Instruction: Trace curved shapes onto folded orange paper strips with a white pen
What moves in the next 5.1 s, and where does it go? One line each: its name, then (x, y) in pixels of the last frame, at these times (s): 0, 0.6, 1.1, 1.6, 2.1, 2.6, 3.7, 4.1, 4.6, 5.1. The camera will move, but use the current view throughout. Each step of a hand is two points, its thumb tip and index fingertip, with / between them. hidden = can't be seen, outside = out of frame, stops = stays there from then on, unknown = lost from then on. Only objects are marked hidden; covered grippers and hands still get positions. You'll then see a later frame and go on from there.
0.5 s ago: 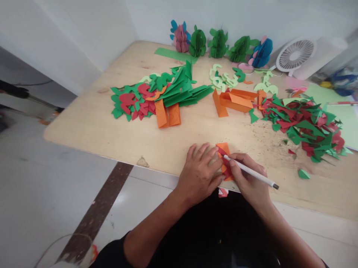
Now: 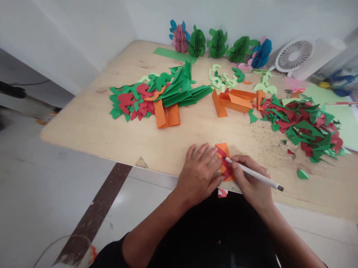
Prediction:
white pen: (254, 173) (256, 167) (253, 158) (251, 155) (251, 154) (251, 155) (255, 153) (259, 157) (251, 194) (248, 197)
left hand: (222, 175)/(221, 163) (223, 175)/(220, 166) (222, 173)/(220, 164) (221, 170)/(220, 164) (221, 170)/(221, 163) (221, 171)/(220, 163) (221, 171)/(219, 164) (221, 172)/(220, 164) (223, 175)/(220, 164) (216, 184)/(220, 170)
right hand: (233, 163)/(230, 163) (232, 159)/(230, 161) (230, 153)/(227, 159) (229, 150)/(227, 157) (229, 151)/(226, 157) (229, 151)/(227, 158) (232, 149)/(230, 155) (235, 152)/(232, 155) (234, 177)/(229, 169) (234, 179)/(228, 170)

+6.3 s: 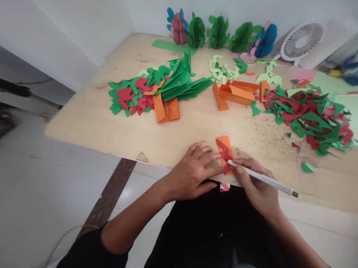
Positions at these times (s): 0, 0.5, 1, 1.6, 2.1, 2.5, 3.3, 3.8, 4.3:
white pen: (262, 178) (257, 174) (257, 175) (261, 177) (265, 179) (265, 181) (263, 187) stops
right hand: (236, 166)/(232, 164) (233, 164)/(230, 164) (232, 165)/(230, 164) (236, 165)/(234, 165) (238, 167)/(236, 168) (239, 167)/(236, 169) (239, 171)/(237, 173) (239, 171)/(236, 173) (237, 172)/(234, 173)

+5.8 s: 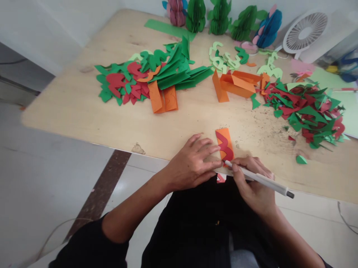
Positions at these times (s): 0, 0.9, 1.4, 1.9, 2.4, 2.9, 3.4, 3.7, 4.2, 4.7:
white pen: (260, 179) (248, 174) (246, 171) (235, 162) (243, 164) (274, 169) (272, 170) (272, 171) (271, 171) (268, 170)
red curved paper template: (225, 148) (227, 149) (228, 151) (226, 148) (228, 148) (256, 148) (255, 149) (256, 150) (254, 150) (252, 149)
folded orange paper strip: (225, 147) (226, 148) (227, 149) (226, 148) (230, 149) (234, 150) (233, 149) (232, 147) (226, 142) (177, 99)
left hand: (216, 173)/(221, 165) (215, 173)/(223, 165) (215, 174)/(224, 165) (215, 175)/(226, 165) (215, 174)/(225, 164) (234, 172)/(230, 161) (235, 166)/(229, 163) (224, 158)/(224, 162) (228, 157)/(227, 159) (177, 106)/(178, 104)
right hand: (234, 164)/(232, 168) (239, 160)/(234, 153) (238, 160)/(234, 151) (231, 154)/(228, 146) (238, 152)/(235, 146) (265, 154)/(266, 148) (262, 156)/(264, 149) (263, 157)/(264, 150) (261, 157)/(262, 150) (260, 157)/(260, 149)

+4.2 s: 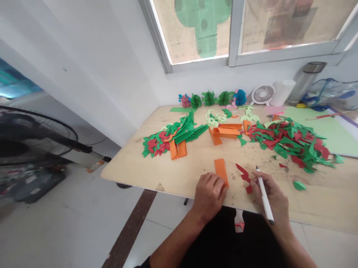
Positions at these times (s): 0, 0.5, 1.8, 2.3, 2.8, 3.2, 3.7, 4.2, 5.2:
white pen: (265, 195) (263, 195) (266, 193) (261, 187) (249, 178) (246, 180) (241, 185) (241, 185) (237, 184)
red curved paper template: (245, 177) (244, 176) (246, 174) (238, 172) (232, 168) (231, 169) stops
folded orange paper strip: (222, 173) (185, 148) (192, 147) stops
folded orange paper strip: (215, 138) (215, 138) (216, 169) (227, 171) (231, 172) (232, 170) stops
left hand: (224, 185)/(224, 188) (183, 152)/(184, 151) (209, 171)/(210, 175) (225, 182)/(224, 171) (227, 182)/(228, 171) (227, 179)/(226, 170) (224, 177)/(227, 169) (227, 184)/(226, 172) (227, 181)/(227, 171)
right hand: (251, 182)/(253, 176) (251, 182)/(252, 176) (253, 179)/(254, 174) (245, 174)/(247, 169) (238, 169)/(238, 164) (237, 172)/(236, 167) (234, 176)/(233, 170) (235, 177)/(233, 170) (235, 177)/(228, 168)

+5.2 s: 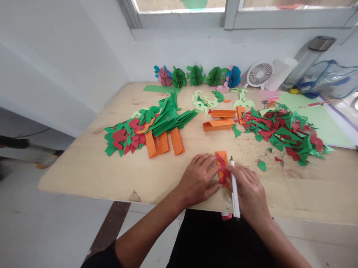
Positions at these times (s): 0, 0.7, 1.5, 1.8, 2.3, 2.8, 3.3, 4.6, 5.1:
left hand: (222, 184)/(222, 171) (221, 184)/(221, 171) (220, 177)/(220, 164) (219, 175)/(220, 164) (219, 174)/(220, 163) (220, 176)/(220, 164) stops

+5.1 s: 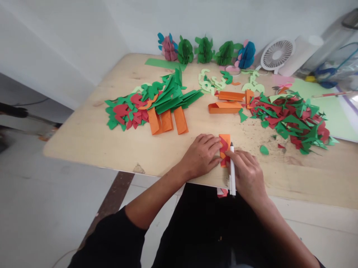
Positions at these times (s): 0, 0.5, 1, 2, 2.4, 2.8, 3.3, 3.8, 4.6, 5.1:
white pen: (233, 170) (233, 170) (233, 170) (233, 170) (233, 170) (233, 171) (233, 171) (253, 146) (245, 137) (244, 138)
left hand: (222, 158)/(224, 148) (222, 158)/(223, 147) (222, 158)/(222, 151) (222, 159)/(222, 149) (222, 159)/(223, 148) (222, 158)/(222, 149) (222, 158)/(222, 150) (221, 159)/(220, 152) stops
right hand: (232, 162)/(223, 152) (231, 163)/(223, 152) (232, 163)/(223, 151) (232, 162)/(224, 151) (231, 163)/(224, 151) (232, 163)/(223, 151) (231, 162)/(224, 152) (236, 139)/(229, 138) (225, 134)/(226, 136) (225, 135)/(225, 137)

